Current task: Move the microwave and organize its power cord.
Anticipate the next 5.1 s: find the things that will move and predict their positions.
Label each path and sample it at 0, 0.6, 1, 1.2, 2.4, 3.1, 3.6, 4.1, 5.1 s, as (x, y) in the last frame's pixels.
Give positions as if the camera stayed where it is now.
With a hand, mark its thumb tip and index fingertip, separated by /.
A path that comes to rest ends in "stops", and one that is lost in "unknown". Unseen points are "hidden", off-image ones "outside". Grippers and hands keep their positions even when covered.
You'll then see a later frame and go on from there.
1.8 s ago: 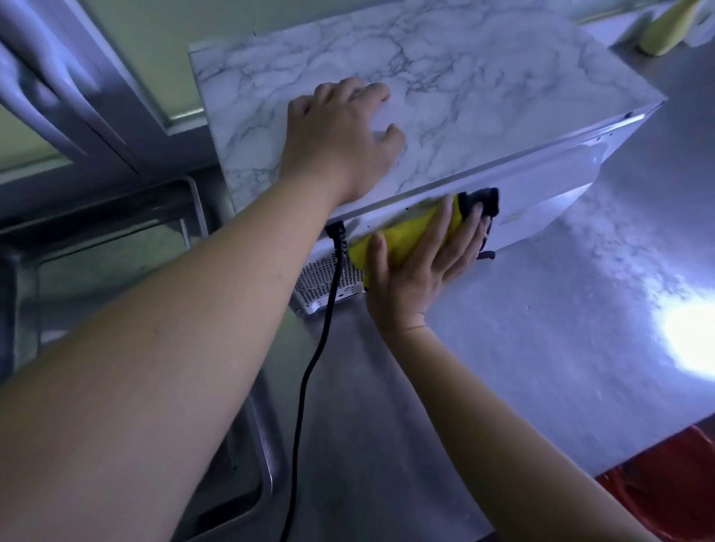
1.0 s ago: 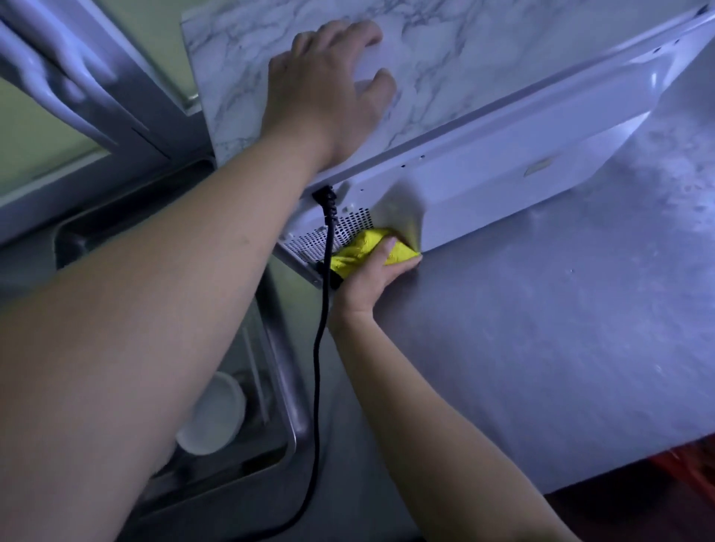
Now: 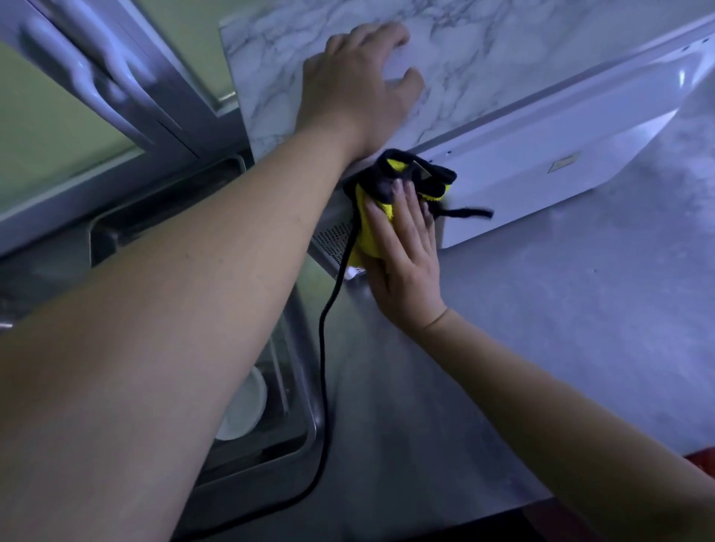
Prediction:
yellow cloth with black trim: (397, 203) (388, 291) (424, 354) (429, 364) (422, 478) outside (481, 480) (427, 384) (367, 251)
black power cord: (326, 425) (326, 425) (326, 425) (326, 425) (326, 425) (326, 425) (326, 425) (326, 425) (261, 401)
left hand: (408, 68)/(404, 37) (408, 70)/(404, 36) (407, 68)/(401, 35) (397, 70)/(392, 51) (383, 451)/(395, 415) outside (266, 368)/(289, 372) (345, 278)/(320, 174) (319, 255)/(327, 164)
right hand: (374, 236)/(376, 193) (380, 310)/(374, 272) (424, 401)/(409, 357) (448, 406)/(442, 352) (415, 497)/(434, 464) outside (520, 438)/(497, 429) (430, 346)/(409, 338) (359, 313)/(373, 251)

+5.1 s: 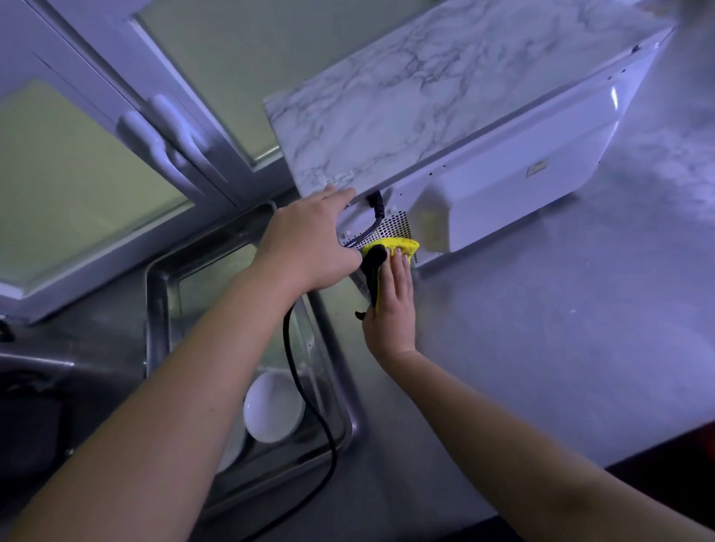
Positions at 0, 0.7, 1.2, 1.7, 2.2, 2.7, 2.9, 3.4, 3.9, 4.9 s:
yellow cloth with black trim: (387, 257) (411, 243) (370, 321) (371, 237) (410, 288) (422, 293) (395, 289) (388, 333) (442, 352) (616, 428)
black power cord: (304, 393) (298, 387) (297, 386) (291, 385) (295, 388) (294, 387) (298, 391) (304, 393) (346, 426) (354, 306)
left hand: (352, 247)/(353, 180) (331, 233)/(354, 179) (331, 233)/(353, 178) (328, 226)/(353, 178) (331, 229)/(353, 177) (328, 230)/(351, 177) (333, 233)/(353, 181) (329, 237)/(351, 175) (376, 259)/(361, 214) outside/(575, 495)
right hand: (384, 312)/(392, 257) (399, 291)/(412, 233) (381, 347)/(367, 308) (373, 281)/(351, 238) (394, 327)/(386, 293) (428, 295)/(441, 261) (392, 292)/(414, 261) (391, 325)/(381, 301) (457, 370)/(447, 361) (669, 534)/(641, 477)

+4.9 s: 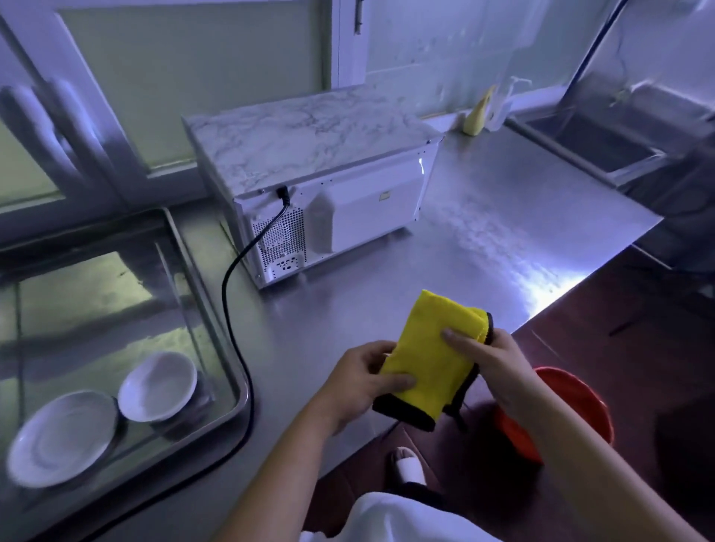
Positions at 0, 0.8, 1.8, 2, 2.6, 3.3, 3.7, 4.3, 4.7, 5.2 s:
white microwave with marble-patterned top: (313, 177) (313, 177) (328, 166) (320, 169) (324, 181) (366, 211) (374, 234) (380, 235) (361, 211) (341, 201)
yellow cloth with black trim: (436, 358) (506, 258) (506, 264) stops
left hand: (413, 383)/(410, 358) (446, 264)/(451, 259) (344, 145)/(315, 193) (347, 142)/(310, 198) (349, 154)/(320, 179) (334, 189)/(340, 200) (309, 191)/(305, 204) (368, 277)/(346, 246) (343, 232)/(331, 208) (317, 205)/(311, 186)
right hand: (444, 331)/(437, 331) (518, 239)/(515, 230) (389, 112)/(386, 106) (357, 98)/(357, 94) (361, 90)/(364, 92) (465, 154)/(472, 160) (513, 206)/(503, 215) (512, 226)/(505, 215) (477, 193)/(475, 181) (457, 174)/(444, 169)

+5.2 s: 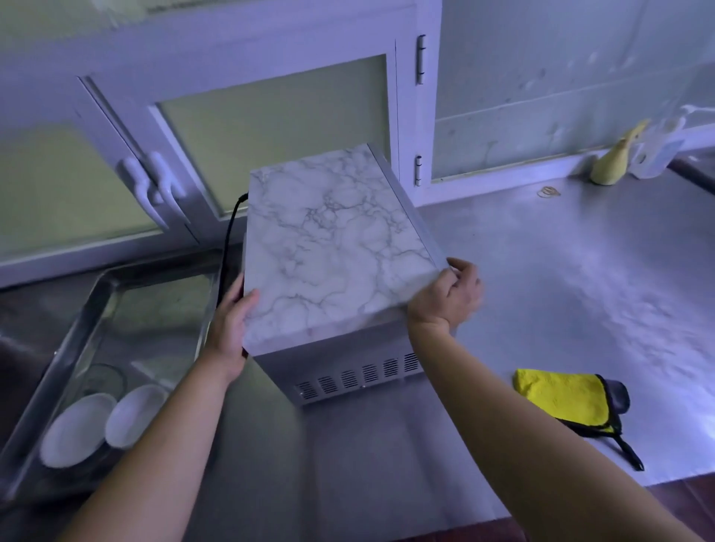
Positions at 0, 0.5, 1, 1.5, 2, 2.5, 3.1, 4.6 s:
yellow cloth with black trim: (572, 400) (572, 400) (559, 399) (469, 459) outside outside (489, 298) (459, 398)
left hand: (261, 294)/(265, 271) (356, 386)/(371, 384) (362, 489)/(381, 482) (461, 476)/(451, 434) outside/(369, 530) (321, 388)/(314, 415) (297, 267)/(304, 251) (296, 271)/(304, 255)
right hand: (451, 277)/(449, 262) (547, 368)/(549, 363) (542, 371)/(559, 382) (487, 408)/(507, 444) outside/(400, 499) outside/(395, 539) (466, 300)/(489, 279) (472, 374)/(470, 375)

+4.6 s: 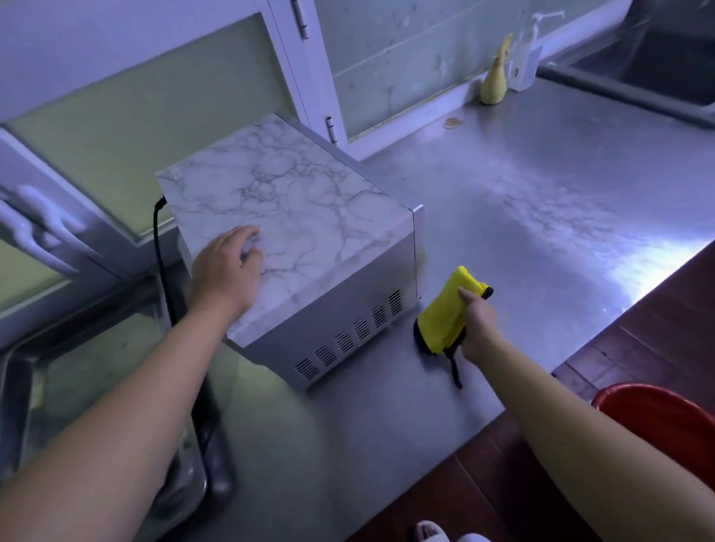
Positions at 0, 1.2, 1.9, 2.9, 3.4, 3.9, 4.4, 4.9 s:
yellow cloth with black trim: (450, 313) (398, 321) (408, 241) (393, 340) (406, 389) (322, 291) (337, 305) (348, 289)
right hand: (454, 288)/(452, 291) (382, 343)/(383, 324) (379, 280)/(389, 229) (382, 366)/(371, 354) (410, 360)/(404, 357) (333, 290)/(322, 283) (335, 273)/(350, 282) (346, 278)/(363, 266)

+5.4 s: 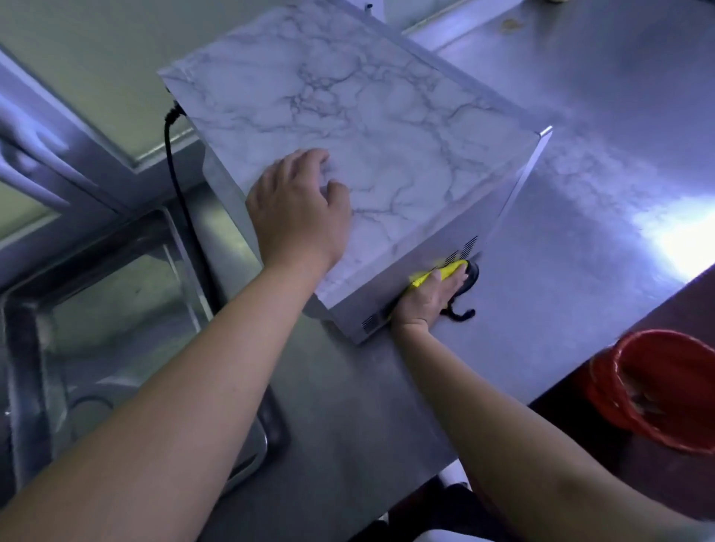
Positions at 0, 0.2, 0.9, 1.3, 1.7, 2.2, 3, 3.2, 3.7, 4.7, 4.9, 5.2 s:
yellow cloth with black trim: (445, 277) (433, 290) (340, 352) (422, 408) (419, 387) (502, 389) (497, 332) (497, 307) (409, 264) (445, 324) (475, 226) (375, 300)
right hand: (439, 270)/(462, 263) (430, 281)/(454, 276) (364, 345)/(376, 322) (436, 403)/(409, 380) (451, 394)/(414, 357) (531, 388)/(516, 369) (474, 322)/(479, 330) (523, 259)/(523, 253) (352, 267)/(384, 241) (450, 304)/(439, 299) (439, 224)/(448, 209) (319, 320)/(373, 264)

